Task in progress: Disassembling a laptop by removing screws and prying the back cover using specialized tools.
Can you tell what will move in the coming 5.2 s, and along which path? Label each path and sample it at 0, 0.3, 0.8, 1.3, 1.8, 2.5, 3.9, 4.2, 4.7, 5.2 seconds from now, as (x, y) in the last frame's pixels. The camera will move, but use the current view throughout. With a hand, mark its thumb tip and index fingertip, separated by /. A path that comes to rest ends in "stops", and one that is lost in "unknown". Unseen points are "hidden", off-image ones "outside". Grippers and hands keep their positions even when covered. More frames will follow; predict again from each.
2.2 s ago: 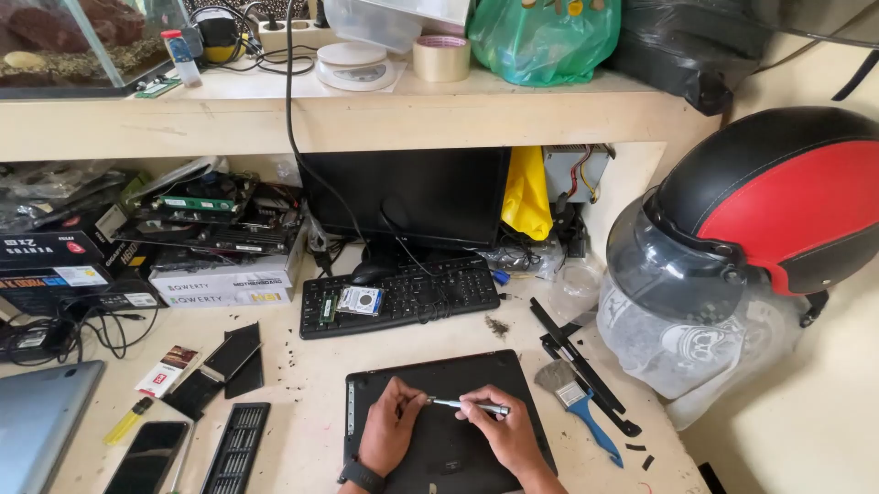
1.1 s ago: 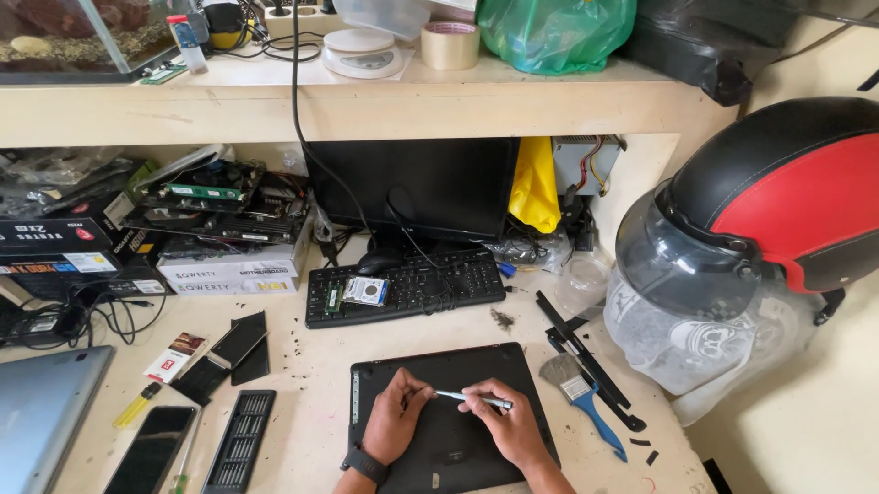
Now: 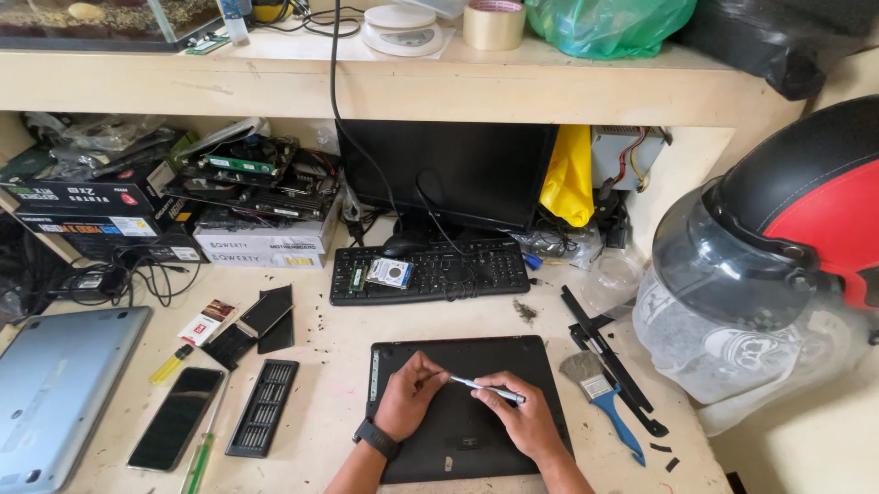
silver precision screwdriver: (489, 390) (488, 388) (495, 388) (488, 388) (489, 383) (493, 390) (500, 384) (501, 384) (500, 383) (503, 374)
left hand: (445, 374)/(439, 380) (444, 374)/(441, 377) (448, 378)/(447, 378) (446, 375)/(443, 377) (452, 375)/(446, 371) (447, 371)/(440, 368) (457, 384)/(452, 363) (454, 378)/(454, 358) (453, 372)/(453, 365) (460, 379)/(455, 372)
right hand: (480, 393)/(475, 385) (477, 395)/(472, 389) (484, 391)/(477, 384) (479, 397)/(471, 388) (477, 390)/(474, 382) (490, 395)/(480, 389) (504, 386)/(507, 381) (504, 386)/(508, 381) (497, 385)/(501, 379) (503, 372)/(494, 372)

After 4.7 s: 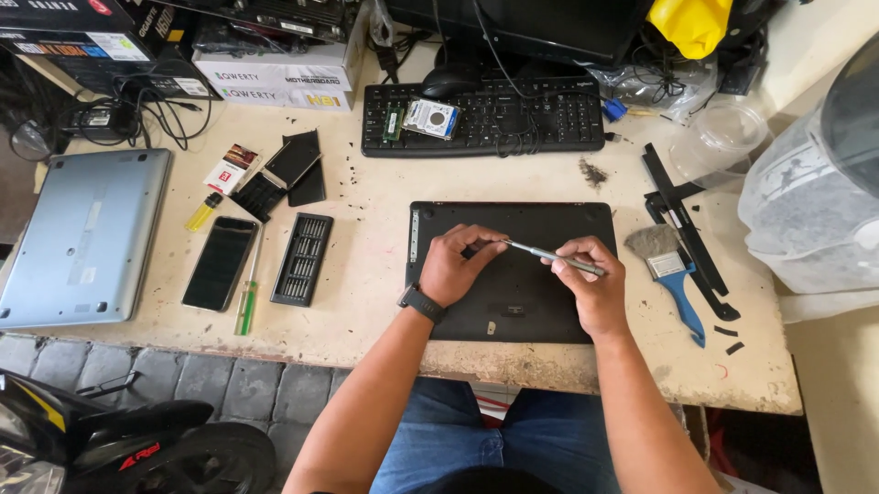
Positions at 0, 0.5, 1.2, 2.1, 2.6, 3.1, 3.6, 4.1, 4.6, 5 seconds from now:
silver precision screwdriver: (558, 258) (564, 250) (564, 253) (570, 255) (556, 259) (544, 260) (528, 254) (521, 268) stops
left hand: (504, 243)/(505, 234) (512, 250)/(506, 242) (512, 252)/(506, 245) (500, 247)/(513, 245) (503, 245)/(512, 243) (523, 277)/(523, 258) (522, 277)/(523, 265) (516, 278)/(522, 264) (514, 276)/(524, 259) (476, 240)/(498, 223)
right hand: (554, 260)/(559, 254) (565, 247)/(553, 246) (565, 251)/(553, 249) (570, 251)/(561, 254) (549, 258)/(546, 260) (523, 265)/(529, 261) (530, 259)/(528, 220) (521, 265)/(514, 246) (529, 262)/(525, 233) (520, 266)/(517, 233)

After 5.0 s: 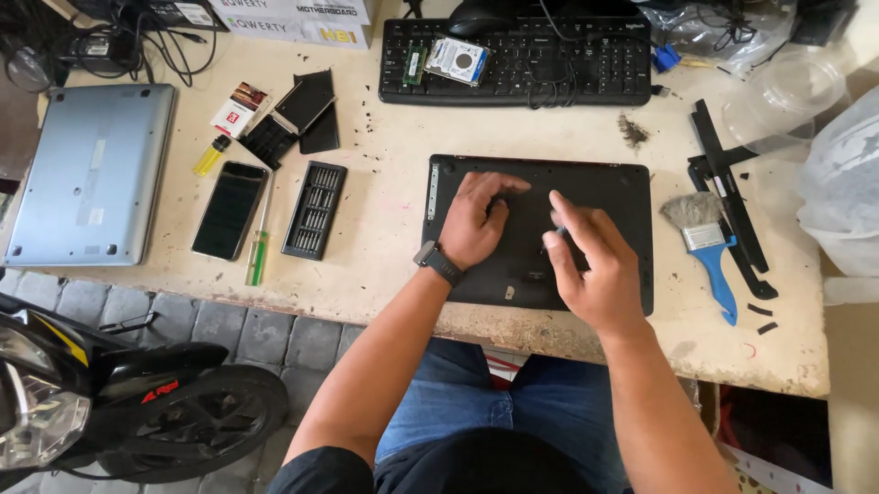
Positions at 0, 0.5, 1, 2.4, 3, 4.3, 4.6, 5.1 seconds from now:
silver precision screwdriver: (556, 233) (550, 242) (553, 240) (558, 241) (557, 245) (602, 210) stops
left hand: (499, 200)/(526, 183) (500, 201)/(521, 191) (505, 202)/(503, 198) (518, 197)/(514, 198) (520, 199)/(515, 200) (542, 212)/(539, 204) stops
right hand: (549, 232)/(549, 195) (555, 233)/(542, 210) (559, 226)/(543, 203) (561, 226)/(553, 210) (562, 233)/(555, 213) (641, 207)/(641, 195) stops

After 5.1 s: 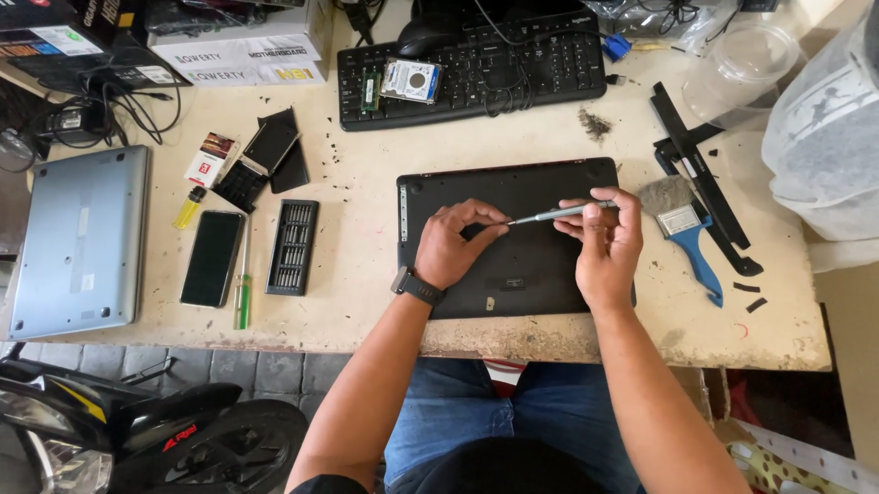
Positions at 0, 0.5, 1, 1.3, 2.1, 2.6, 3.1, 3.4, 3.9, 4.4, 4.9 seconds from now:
silver precision screwdriver: (562, 213) (556, 217) (557, 217) (564, 216) (665, 229) (649, 234) (634, 242) (636, 240) (625, 248) stops
left hand: (505, 222)/(502, 214) (506, 228)/(501, 221) (506, 226)/(505, 216) (517, 239)/(512, 213) (508, 231)/(507, 214) stops
right hand: (595, 207)/(596, 193) (579, 213)/(584, 199) (566, 218)/(582, 201) (572, 217)/(591, 196) (669, 229)/(691, 204) (639, 248)/(657, 226) (633, 243)/(639, 217) (643, 245)/(629, 216) (627, 242)/(672, 252) (627, 251)/(648, 232) (630, 256)/(641, 230)

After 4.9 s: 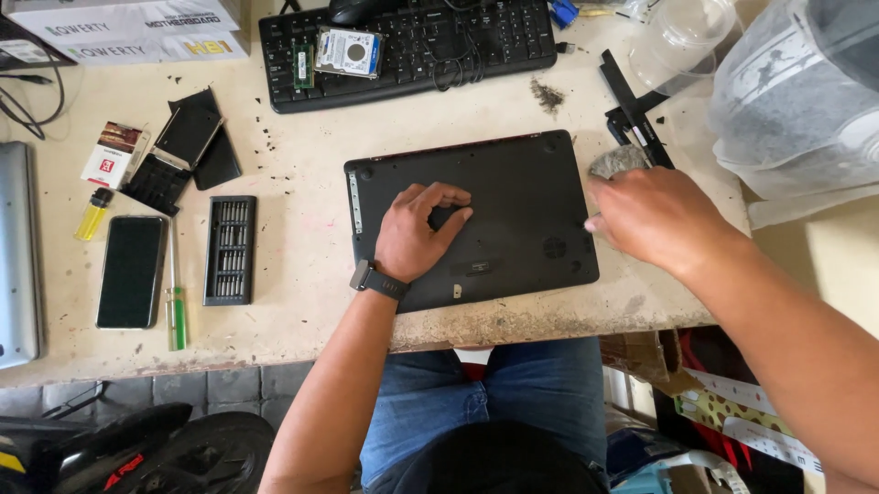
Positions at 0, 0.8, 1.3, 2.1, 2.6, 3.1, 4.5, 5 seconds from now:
silver precision screwdriver: (588, 223) (585, 224) (564, 166) (570, 218) (589, 212) stops
left hand: (467, 209)/(466, 198) (469, 208)/(463, 196) (467, 209)/(463, 199) (416, 286)/(368, 238) (401, 244)/(368, 210) (251, 176)/(257, 166) (248, 137)/(262, 140) (269, 154)/(271, 157)
right hand: (595, 228)/(603, 200) (602, 222)/(619, 227) (555, 172)/(558, 157) (564, 217)/(567, 209) (587, 210)/(588, 200) stops

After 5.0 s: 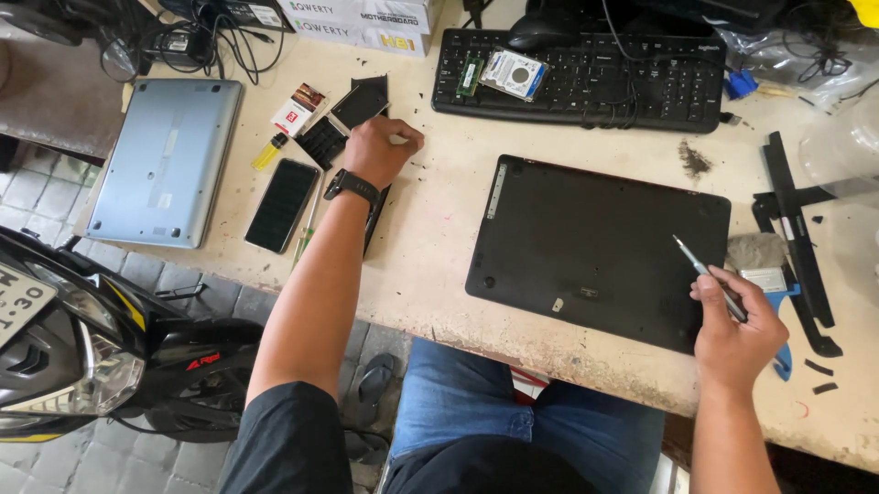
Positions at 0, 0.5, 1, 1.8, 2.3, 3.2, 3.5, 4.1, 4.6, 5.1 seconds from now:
silver precision screwdriver: (709, 277) (710, 278) (710, 277) (628, 287) (614, 292) (624, 294) (622, 292) (615, 296) stops
left hand: (419, 139)/(419, 142) (410, 152)/(416, 156) (406, 151)/(419, 153) (567, 271)/(565, 264) (552, 273)/(554, 268) (559, 278)/(560, 264) stops
right hand: (705, 273)/(712, 267) (706, 276)/(713, 269) (706, 274)/(712, 268) (630, 294)/(637, 288) (611, 292)/(615, 282) (618, 293)/(625, 281) (611, 289)/(620, 281) (606, 292)/(613, 285) stops

